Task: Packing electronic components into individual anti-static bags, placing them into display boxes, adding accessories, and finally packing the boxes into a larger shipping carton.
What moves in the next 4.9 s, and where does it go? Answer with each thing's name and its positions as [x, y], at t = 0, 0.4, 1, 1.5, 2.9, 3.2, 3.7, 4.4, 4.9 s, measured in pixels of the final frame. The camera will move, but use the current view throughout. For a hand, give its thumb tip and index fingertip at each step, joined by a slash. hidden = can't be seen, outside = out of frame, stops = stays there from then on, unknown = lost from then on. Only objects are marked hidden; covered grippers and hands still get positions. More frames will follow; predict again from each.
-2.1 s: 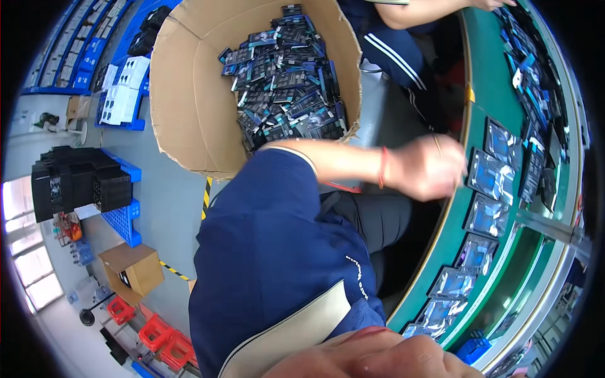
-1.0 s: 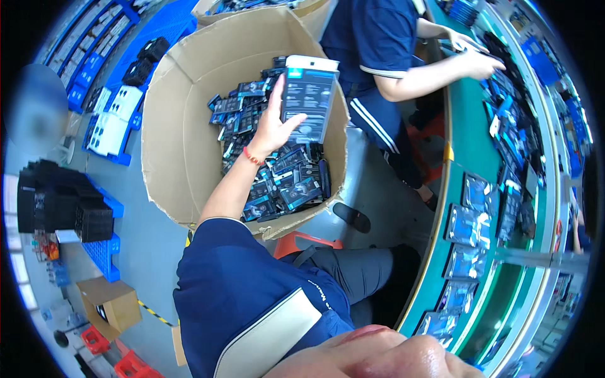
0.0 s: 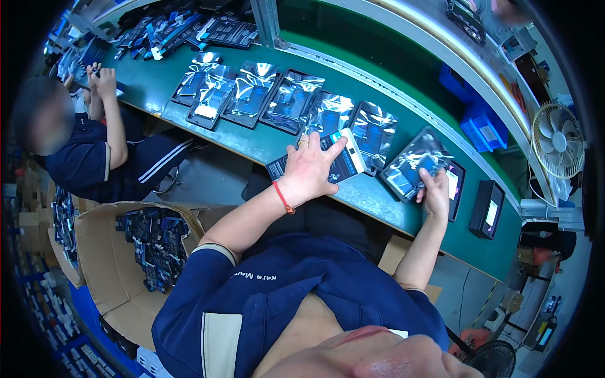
black and blue display box: [321, 161] [322, 178] [306, 168] [320, 162] [331, 169] [322, 166] [326, 162] [340, 168] [362, 159]
black tray with bagged component: [416, 164] [388, 133] [378, 138] [355, 136] [349, 144] hidden hidden hidden hidden
left hand: [332, 186]/[341, 138] [325, 196]/[319, 135] [316, 180]/[316, 122] [326, 181]/[318, 118] [336, 182]/[333, 122] [328, 186]/[324, 123] [330, 182]/[324, 121] [326, 195]/[330, 136] [351, 193]/[340, 129]
right hand: [421, 169]/[423, 162] [391, 147]/[388, 141] [379, 156]/[380, 153] [344, 157]/[344, 143] [357, 158]/[366, 159] [340, 170]/[343, 162] [356, 164]/[357, 131] [372, 157]/[372, 159] [381, 170]/[402, 142]

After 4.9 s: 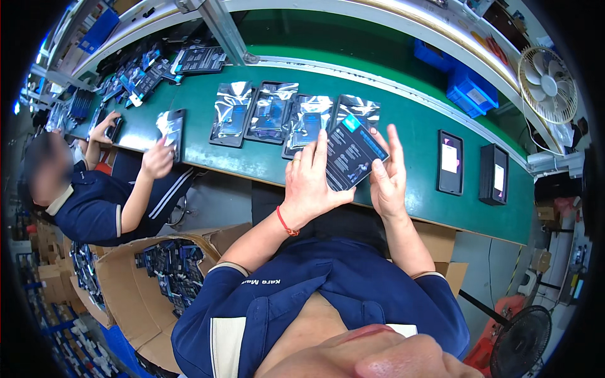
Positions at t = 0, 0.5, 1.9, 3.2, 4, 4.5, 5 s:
black and blue display box: [348, 155] [402, 143] [408, 148] stops
black and blue display box: hidden hidden [225, 255] [353, 143] [359, 137] [328, 173] [327, 162]
black tray with bagged component: [357, 113] [357, 113] [350, 137] [456, 169] [483, 187] [520, 200] [468, 207]
left hand: [347, 190]/[321, 130] [315, 189]/[303, 158] [233, 250]/[214, 261] [331, 181]/[352, 160] [346, 165]/[387, 147] [354, 172]/[340, 109] [344, 173]/[327, 118]
right hand: [370, 161]/[386, 128] [412, 128]/[430, 110] [398, 104]/[405, 105] [455, 165]/[456, 165] [464, 181]/[465, 175] [414, 137]/[422, 126] [395, 145]/[410, 132]

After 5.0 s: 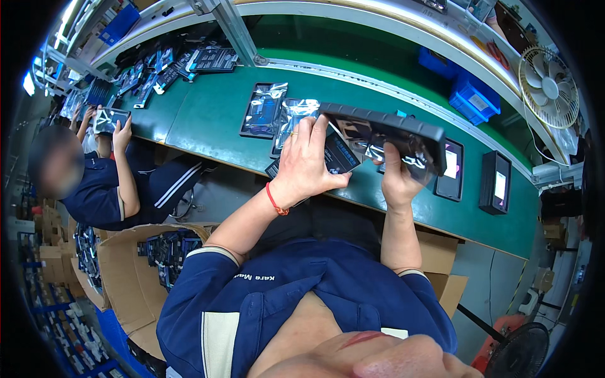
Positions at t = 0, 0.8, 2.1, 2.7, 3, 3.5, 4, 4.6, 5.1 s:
black and blue display box: [323, 159] [316, 159] [318, 158] [317, 161] [321, 162] [323, 161] [319, 156] [322, 154] [342, 156]
black tray with bagged component: [384, 138] [390, 130] [388, 131] [360, 121] [359, 126] [345, 126] hidden hidden hidden
left hand: [339, 171]/[325, 116] [335, 174]/[339, 123] [338, 172]/[328, 119] [344, 168]/[324, 118] [344, 175]/[325, 122] [346, 175]/[322, 117] [340, 173]/[323, 119] [341, 172]/[319, 111] [335, 188]/[336, 124]
right hand: [387, 143]/[402, 131] [394, 137]/[400, 127] [393, 141]/[401, 133] [355, 138]/[363, 121] [385, 127]/[388, 115] [359, 137]/[366, 136] [343, 170]/[345, 156] [345, 161]/[347, 131] [371, 144]/[373, 144]

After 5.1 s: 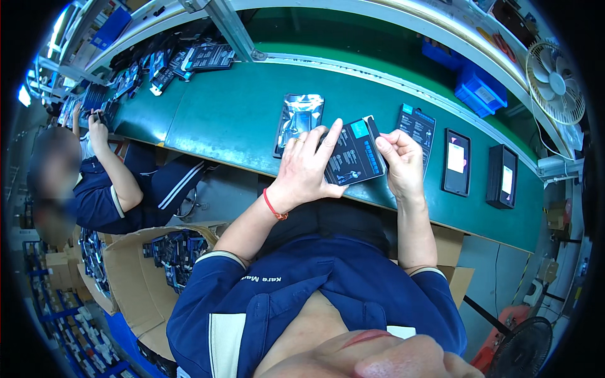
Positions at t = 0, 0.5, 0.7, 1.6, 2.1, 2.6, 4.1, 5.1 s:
black and blue display box: [416, 135] [416, 135] [414, 132] [405, 119] [368, 139] [354, 124] [218, 100] [218, 100]
black and blue display box: [348, 154] [369, 145] [403, 136] [408, 113] hidden hidden hidden hidden
stack of black trays: [502, 177] [502, 177] [502, 177] [502, 177] [502, 177] [502, 177] [488, 166] [493, 172]
left hand: [341, 186]/[340, 121] [364, 178]/[358, 112] [405, 167]/[385, 105] [382, 146]/[388, 109] [370, 174]/[360, 119] [356, 160]/[340, 115] [464, 205]/[475, 164] [471, 205]/[481, 170]
right hand: [378, 140]/[379, 140] [385, 153]/[389, 130] [415, 137]/[443, 114] [410, 140]/[415, 132] [404, 147]/[409, 137] [447, 155]/[451, 148] [476, 176]/[504, 169] [497, 186]/[526, 171]

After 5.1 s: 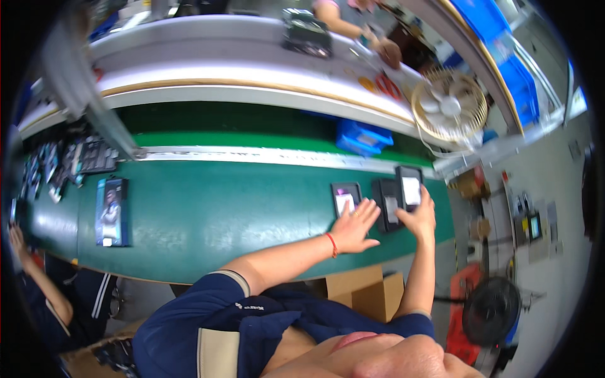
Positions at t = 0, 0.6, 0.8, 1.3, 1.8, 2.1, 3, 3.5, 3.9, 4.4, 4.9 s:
black tray with white card: [410, 189] [228, 219] [198, 220] [206, 218] [266, 209] [259, 236] stops
black tray with white card: hidden hidden hidden hidden [194, 223] [203, 226] [226, 225] [211, 233] stops
black tray with white card: hidden hidden hidden hidden hidden hidden [151, 235] [171, 242] [182, 236] [170, 235] [170, 235]
black tray with white card: hidden hidden hidden hidden hidden hidden hidden hidden [171, 222] [173, 226] [103, 230]
left hand: [375, 239]/[376, 206] [254, 202]/[252, 211] [239, 198]/[235, 212] [246, 200]/[244, 210] [217, 195]/[218, 207] [217, 201]/[219, 211] [163, 206]/[171, 211] [184, 220]/[188, 227] [150, 218]/[157, 222] [154, 227]/[159, 231] [131, 233]/[120, 229]
right hand: [396, 213]/[423, 188] [258, 225]/[281, 191] [243, 219]/[265, 206] [249, 209]/[263, 224] [265, 211]/[287, 217] [220, 213]/[232, 220] [232, 215]/[251, 219] [185, 222]/[198, 227] [190, 215]/[206, 218] [160, 229]/[171, 233] [226, 212]/[240, 211]

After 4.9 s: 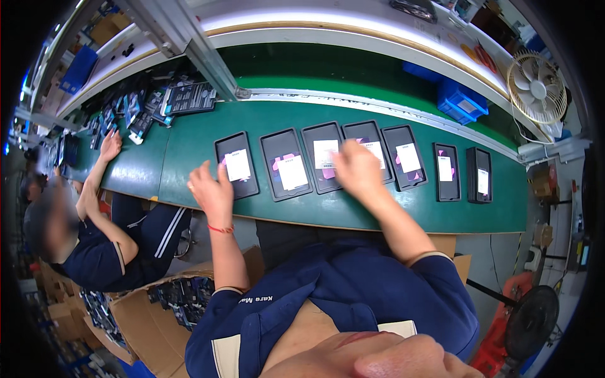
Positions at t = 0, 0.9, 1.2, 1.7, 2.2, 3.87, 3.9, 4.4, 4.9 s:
black tray with white card: [446, 172] [445, 172] [384, 153] [348, 147] [342, 156] stops
stack of black trays: [479, 175] [479, 175] [479, 175] [479, 176] [461, 163] hidden hidden hidden hidden
black tray with white card: [405, 157] [405, 157] [370, 150] [302, 153] stops
left hand: [226, 168]/[213, 164] [283, 156]/[272, 130] [378, 190]/[383, 162] [368, 168]/[363, 154] [442, 200]/[444, 161] [454, 185]/[453, 158] [454, 184]/[453, 157] [457, 185]/[455, 158] [460, 187]/[457, 161]
right hand: [335, 153]/[349, 155] [456, 170]/[467, 168] [389, 166]/[400, 157] [467, 180]/[472, 188] [450, 167]/[452, 177] [456, 168]/[459, 176] [455, 167]/[459, 175] [446, 160]/[452, 163] [434, 144]/[441, 142]

